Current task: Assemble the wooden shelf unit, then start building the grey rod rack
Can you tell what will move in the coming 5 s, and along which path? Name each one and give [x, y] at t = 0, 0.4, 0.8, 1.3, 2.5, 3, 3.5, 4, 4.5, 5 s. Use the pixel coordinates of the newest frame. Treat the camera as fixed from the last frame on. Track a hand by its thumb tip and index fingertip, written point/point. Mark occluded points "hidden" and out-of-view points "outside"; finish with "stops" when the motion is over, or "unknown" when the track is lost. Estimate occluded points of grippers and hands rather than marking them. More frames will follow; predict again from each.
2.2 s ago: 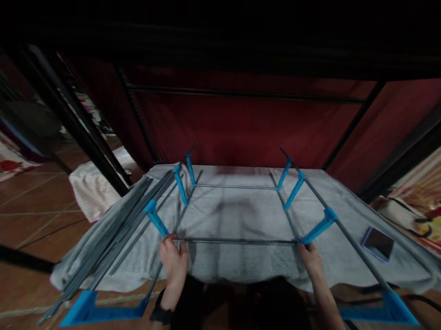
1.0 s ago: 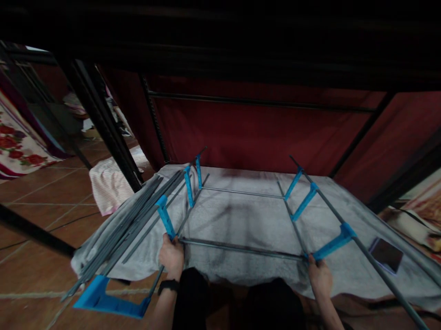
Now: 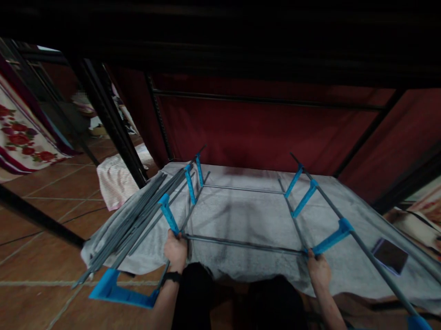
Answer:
grey rod rack frame with blue connectors: [245, 245] [243, 242] [242, 245] [248, 247] [243, 206] [242, 206] [241, 206] [239, 208] [240, 219] [242, 214]
left hand: [180, 234]/[176, 234] [182, 233]/[180, 232] [180, 237]/[181, 237] [195, 244]/[195, 237] [281, 194]/[283, 195] [281, 194]/[283, 196] [280, 194]/[280, 196] [281, 195]/[281, 197] [216, 193]/[215, 191] [200, 189]/[198, 186]
right hand: [312, 251]/[311, 257] [310, 248]/[309, 252] [310, 251]/[310, 254] [305, 262]/[307, 256] [286, 197]/[285, 193] [285, 196]/[284, 193] [284, 197]/[282, 193] [283, 197]/[282, 193] [282, 199]/[283, 195] [282, 199]/[283, 197]

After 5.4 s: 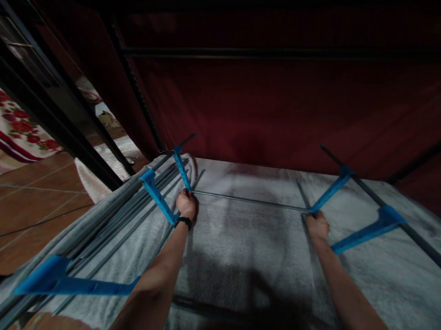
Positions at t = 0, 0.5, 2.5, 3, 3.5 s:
grey rod rack frame with blue connectors: [248, 238] [242, 238] [249, 307] [251, 327] [252, 327]
left hand: [189, 192]/[189, 191] [190, 192]/[189, 192] [180, 219]/[179, 223] outside/[161, 314] [140, 293]/[142, 293]
right hand: [309, 216]/[312, 214] [310, 216]/[312, 212] [334, 252]/[332, 244] outside outside

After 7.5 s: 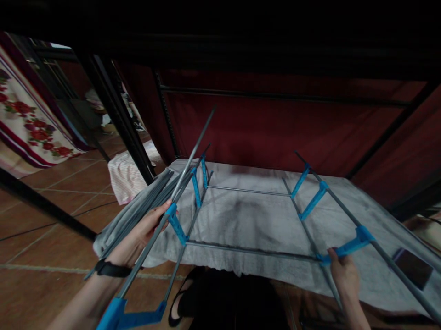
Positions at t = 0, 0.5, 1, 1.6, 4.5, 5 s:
grey rod rack frame with blue connectors: [248, 251] [245, 268] [245, 268] [245, 268] hidden [243, 230]
grey metal rod: hidden [189, 184] [229, 188] [236, 176] [252, 168] [253, 171]
right hand: [331, 251]/[332, 253] [339, 281]/[340, 285] [296, 204]/[290, 204] [289, 177]/[289, 175] [245, 169]/[238, 161] [201, 167]/[199, 167]

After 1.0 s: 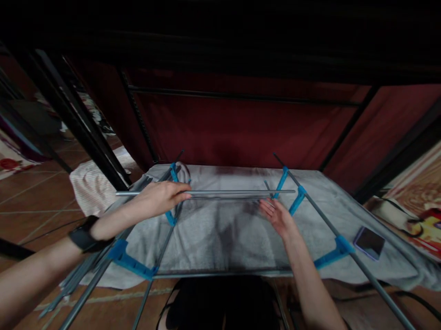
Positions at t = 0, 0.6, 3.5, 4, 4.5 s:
grey rod rack frame with blue connectors: [231, 272] [231, 272] hidden [228, 231] [227, 233]
grey metal rod: [207, 192] [217, 178] [231, 170] [234, 172] [234, 173]
left hand: [189, 189]/[184, 188] [217, 180]/[218, 179] unknown
right hand: [274, 200]/[268, 201] [267, 175]/[267, 173] [224, 171]/[217, 163] [180, 172]/[178, 172] [179, 173]/[177, 172]

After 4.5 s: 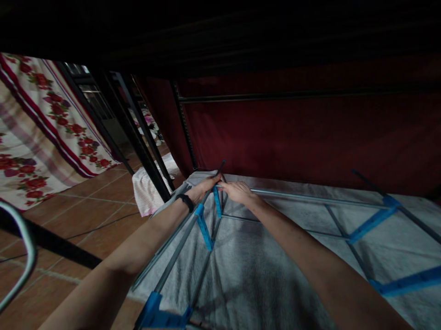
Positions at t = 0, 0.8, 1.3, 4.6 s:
grey rod rack frame with blue connectors: [276, 275] hidden hidden outside
right hand: [221, 189]/[218, 186] [221, 190]/[220, 187] [223, 190]/[228, 187] [304, 284]/[298, 281]

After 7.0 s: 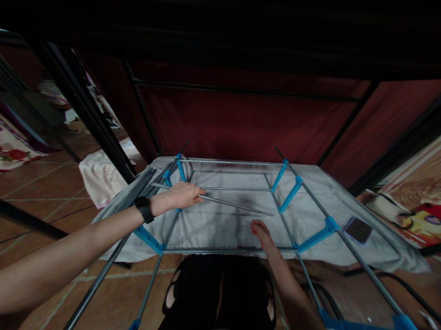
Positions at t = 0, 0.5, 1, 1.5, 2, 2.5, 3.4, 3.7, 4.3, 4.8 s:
grey rod rack frame with blue connectors: [227, 249] [228, 248] [235, 252] [232, 253] [233, 253] [231, 255] [230, 265] [228, 266] [224, 261] [225, 263]
grey metal rod: [212, 199] [217, 209] [228, 228] [226, 225] [230, 223] [224, 223] [224, 226] [222, 226] [219, 223] [220, 222]
left hand: [200, 200]/[201, 199] [212, 212]/[214, 211] [224, 229]/[229, 228] [207, 230]/[212, 218] [177, 231]/[175, 227] [178, 225]/[172, 227] [192, 230]/[194, 223] [213, 231]/[218, 225] [212, 228]/[219, 225] [212, 226]/[221, 222]
right hand: [253, 224]/[253, 224] [257, 227]/[257, 226] [259, 233]/[258, 232] [278, 238]/[276, 232] [285, 234]/[288, 232] [292, 237]/[291, 234] [291, 241]/[288, 239] [288, 240]/[288, 238] [285, 227]/[285, 218] [284, 226]/[284, 217]

